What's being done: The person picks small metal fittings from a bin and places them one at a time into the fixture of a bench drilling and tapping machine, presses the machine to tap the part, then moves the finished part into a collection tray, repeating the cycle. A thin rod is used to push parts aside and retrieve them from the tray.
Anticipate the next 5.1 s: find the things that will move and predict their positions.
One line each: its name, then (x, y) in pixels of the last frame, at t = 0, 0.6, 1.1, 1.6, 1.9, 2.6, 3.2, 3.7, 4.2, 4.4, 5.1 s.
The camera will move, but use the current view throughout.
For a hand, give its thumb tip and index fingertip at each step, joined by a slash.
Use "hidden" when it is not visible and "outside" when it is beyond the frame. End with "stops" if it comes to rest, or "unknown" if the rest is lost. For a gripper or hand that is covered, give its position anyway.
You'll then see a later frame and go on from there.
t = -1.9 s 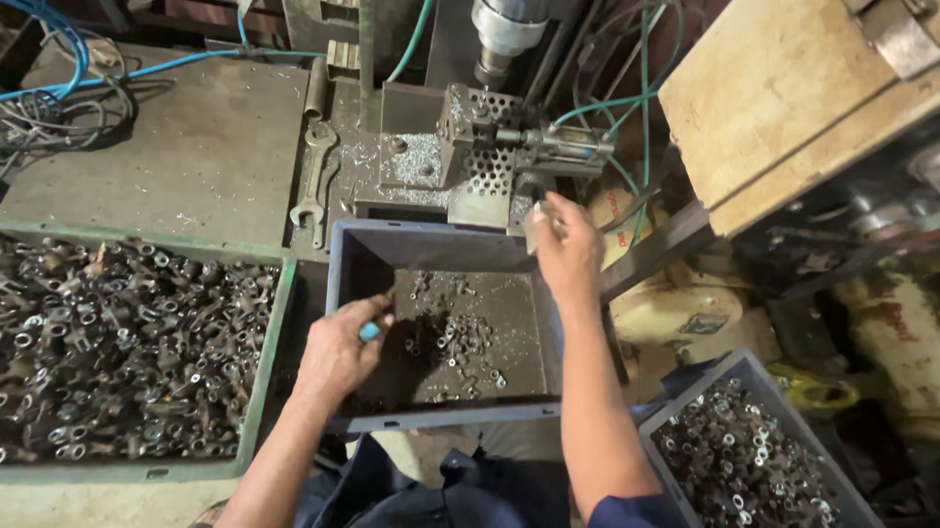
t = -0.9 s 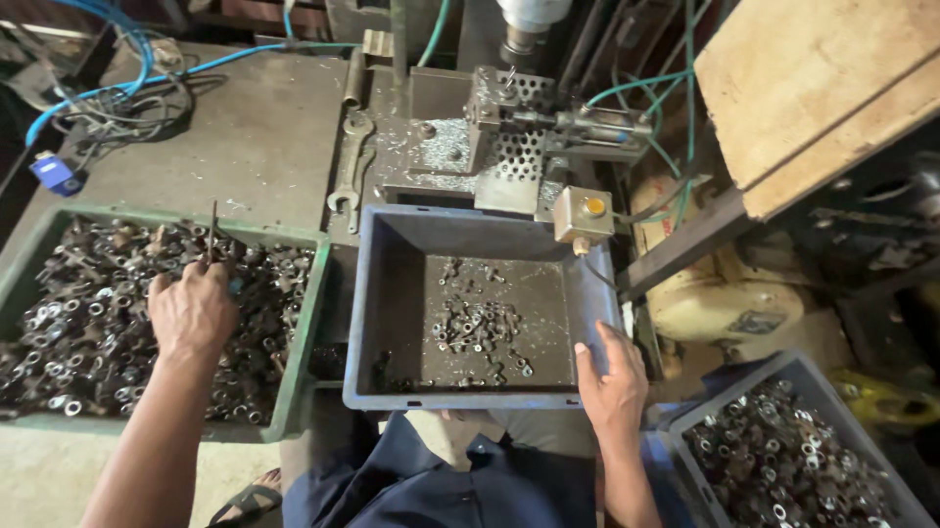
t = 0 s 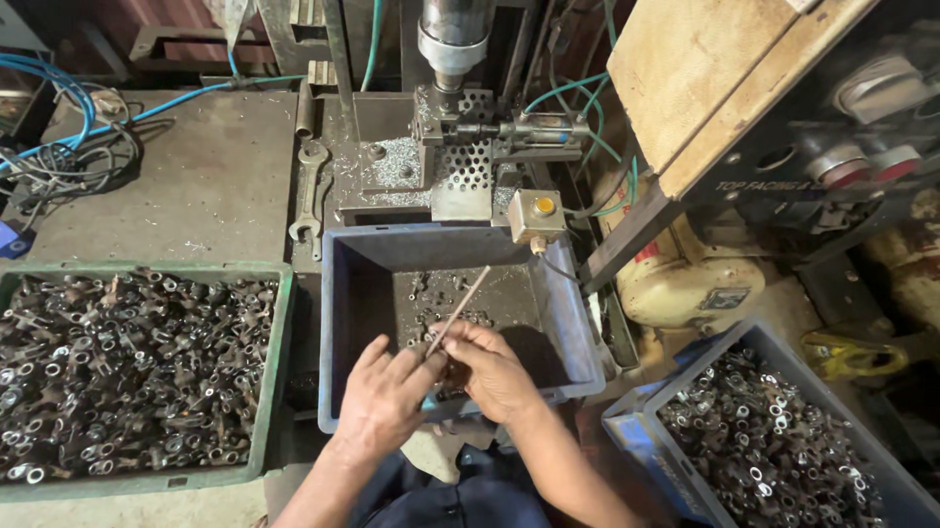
thin rod with blue handle: (441, 334) (379, 335) (368, 338) (368, 339) (369, 338) (365, 213) (445, 140) (431, 132) (376, 305) (381, 295) (375, 282)
small metal fitting: (445, 352) (535, 316) (526, 314) (536, 310) (544, 312) (560, 316) (555, 319) (551, 313) (466, 179) (457, 148) (447, 127)
left hand: (434, 399)/(440, 354) (376, 383)/(383, 356) (367, 385)/(371, 360) (368, 380)/(371, 359) (371, 374)/(375, 355) (377, 217)/(377, 201) (416, 137)/(411, 141) (413, 147)/(414, 138) (375, 318)/(381, 300) (376, 319)/(384, 298) (375, 308)/(377, 287)
right hand: (452, 339)/(435, 330) (530, 327)/(528, 310) (523, 316)/(525, 307) (542, 325)/(537, 307) (559, 321)/(553, 307) (561, 328)/(562, 316) (559, 335)/(559, 323) (557, 325)/(556, 313) (479, 187)/(476, 180) (470, 153)/(469, 152) (507, 202)/(515, 179)

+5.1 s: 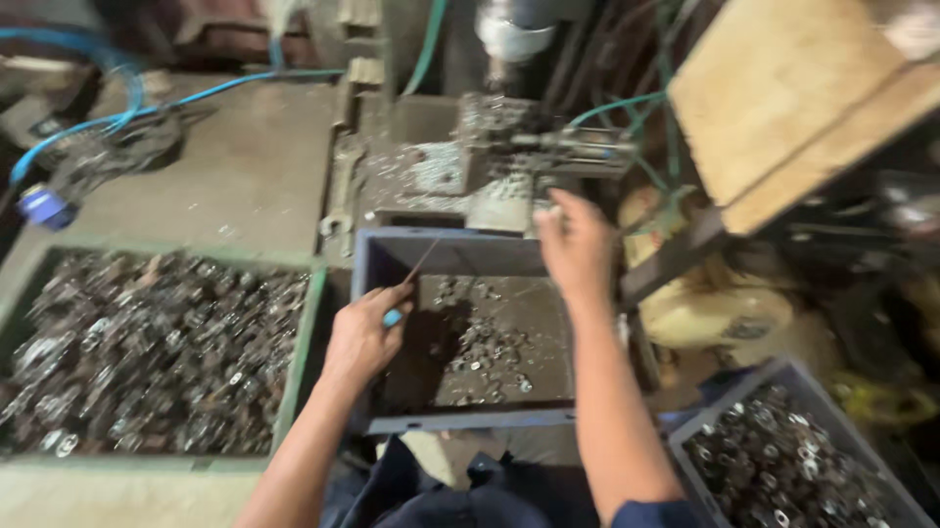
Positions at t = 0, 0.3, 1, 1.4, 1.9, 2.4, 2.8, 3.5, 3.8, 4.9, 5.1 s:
thin rod with blue handle: (405, 285) (352, 292) (232, 272) (214, 275) (198, 273) (390, 356) (399, 355) (403, 332) (406, 330) (478, 145) (491, 146)
small metal fitting: hidden hidden hidden hidden hidden (441, 358) (481, 350) (562, 334) (579, 335) (599, 334) (600, 335)
left hand: (403, 310)/(407, 290) (365, 294)/(358, 280) (238, 316)/(240, 305) (222, 314)/(223, 318) (227, 300)/(215, 304) (423, 364)/(427, 361) (433, 357)/(433, 358) (410, 364)/(408, 356) (407, 362)/(408, 346) (456, 146)/(458, 143) (463, 139)/(458, 144)
right hand: (544, 215)/(553, 192) (567, 235)/(578, 211) (564, 349)/(583, 322) (562, 353)/(577, 331) (561, 354)/(573, 332) (449, 383)/(451, 348) (480, 362)/(482, 337) (555, 335)/(551, 319) (565, 340)/(565, 330) (596, 346)/(598, 341) (599, 347)/(599, 342)

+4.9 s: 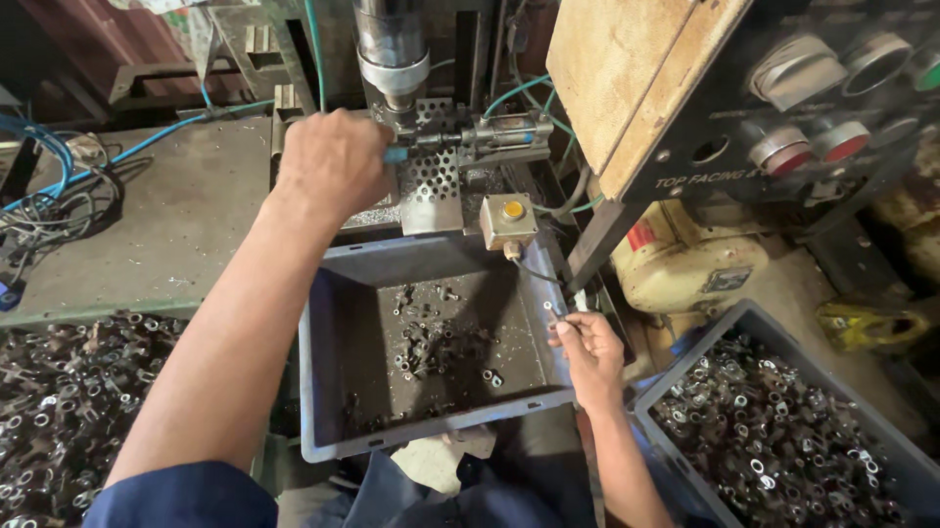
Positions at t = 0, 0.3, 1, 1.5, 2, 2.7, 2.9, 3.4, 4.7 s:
thin rod with blue handle: (394, 153) (408, 151) (347, 280) (363, 332) (348, 305) (116, 349) (116, 340) (124, 325) (373, 376)
small metal fitting: (557, 315) (557, 317) (483, 253) (431, 152) (408, 140) stops
small metal fitting: hidden hidden hidden hidden hidden hidden hidden (105, 338) (413, 355)
left hand: (371, 158)/(374, 154) (377, 149)/(375, 155) (366, 282)/(365, 265) (367, 332)/(370, 315) (356, 321)/(347, 303) (149, 383)/(139, 370) (141, 368)/(136, 360) (152, 354)/(147, 344) (387, 380)/(379, 364)
right hand: (561, 327)/(563, 321) (564, 327)/(564, 322) (504, 264)/(496, 254) (444, 150)/(446, 149) (449, 199)/(456, 168) (504, 276)/(529, 230) (510, 341)/(529, 300) (514, 347)/(523, 319) (425, 358)/(417, 328)

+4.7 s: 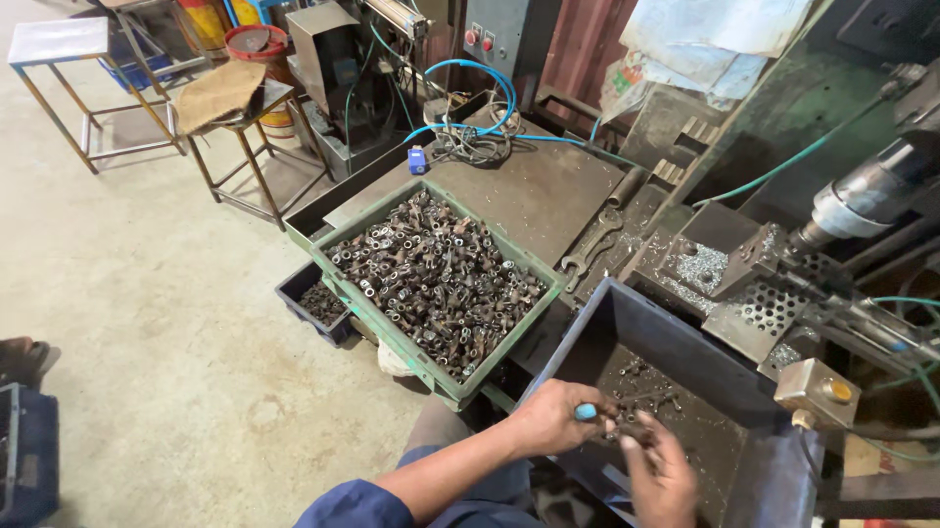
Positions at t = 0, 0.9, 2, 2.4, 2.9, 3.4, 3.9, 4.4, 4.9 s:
thin rod with blue handle: (599, 415) (599, 380) (794, 290) (806, 292) (796, 289) (520, 256) (422, 262) (425, 255) (447, 267)
small metal fitting: (632, 430) (743, 520) outside outside (774, 525) (795, 375) (784, 295) (807, 280) (807, 280)
left hand: (610, 429)/(610, 411) (619, 390)/(615, 364) (770, 268)/(756, 270) (790, 271)/(772, 272) (770, 277)/(762, 271) (517, 272)/(523, 260) (422, 296)/(421, 286) (433, 288)/(422, 283) (448, 287)/(447, 284)
right hand: (628, 441)/(641, 413) (707, 524)/(719, 507) outside outside outside (783, 387)/(777, 373) (789, 306)/(786, 308) (786, 318)/(798, 303) (806, 419)/(839, 391)

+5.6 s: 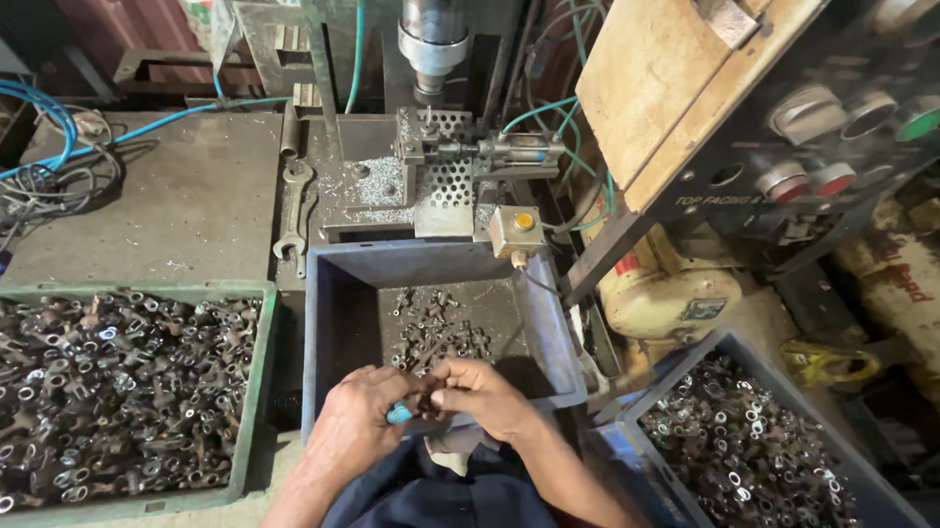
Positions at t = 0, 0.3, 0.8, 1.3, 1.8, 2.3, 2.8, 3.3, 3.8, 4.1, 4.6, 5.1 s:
thin rod with blue handle: (411, 393) (405, 371) (372, 344) (363, 336) (367, 339) (363, 345) (360, 228) (424, 163) (435, 161) (437, 160) (406, 151) (142, 320)
small metal fitting: (427, 395) (432, 388) (565, 313) (576, 310) (562, 306) (566, 312) (522, 300) (544, 328) (541, 329) (541, 328) (526, 307) (446, 190)
left hand: (400, 414)/(417, 388) (404, 397)/(410, 380) (374, 374)/(376, 365) (369, 373)/(366, 354) (365, 372)/(364, 342) (366, 364)/(364, 343) (374, 230)/(374, 212) (399, 161)/(398, 163) (408, 158)/(407, 160) (410, 158)/(407, 160) (414, 184)/(420, 173) (163, 354)/(158, 339)
right hand: (436, 398)/(426, 391) (450, 385)/(443, 375) (581, 321)/(579, 316) (595, 322)/(592, 316) (575, 321)/(576, 311) (573, 324)/(573, 312) (524, 321)/(528, 303) (545, 346)/(548, 332) (545, 347)/(546, 333) (544, 347)/(546, 333) (535, 324)/(534, 312) (459, 194)/(458, 187)

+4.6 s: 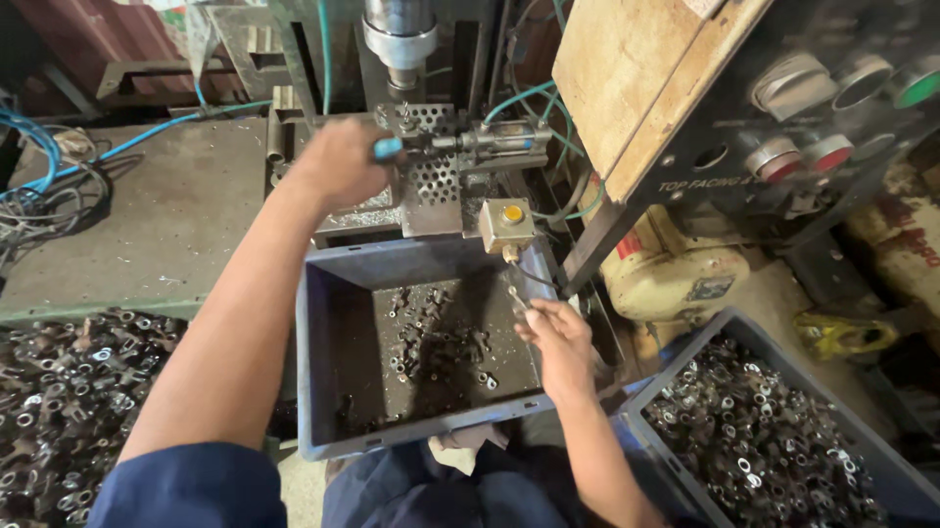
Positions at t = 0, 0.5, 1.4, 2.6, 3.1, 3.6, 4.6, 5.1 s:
thin rod with blue handle: (385, 148) (135, 337) (90, 368) (88, 374) (328, 340) (382, 347) (350, 325) (359, 327)
small metal fitting: (520, 301) (432, 186) (410, 142) stops
small metal fitting: hidden hidden hidden hidden (357, 357) (433, 358) (568, 301) (549, 302)
left hand: (395, 182)/(402, 170) (159, 370)/(153, 355) (129, 394)/(121, 391) (123, 395)/(124, 406) (354, 378)/(345, 364) (394, 376)/(390, 364) (353, 360)/(347, 324) (355, 358)/(355, 332)
right hand: (533, 316)/(532, 304) (446, 188)/(446, 181) (467, 214)/(475, 181) (500, 356)/(507, 331) (408, 383)/(398, 350) (442, 370)/(432, 350) (572, 313)/(576, 293) (554, 316)/(556, 303)

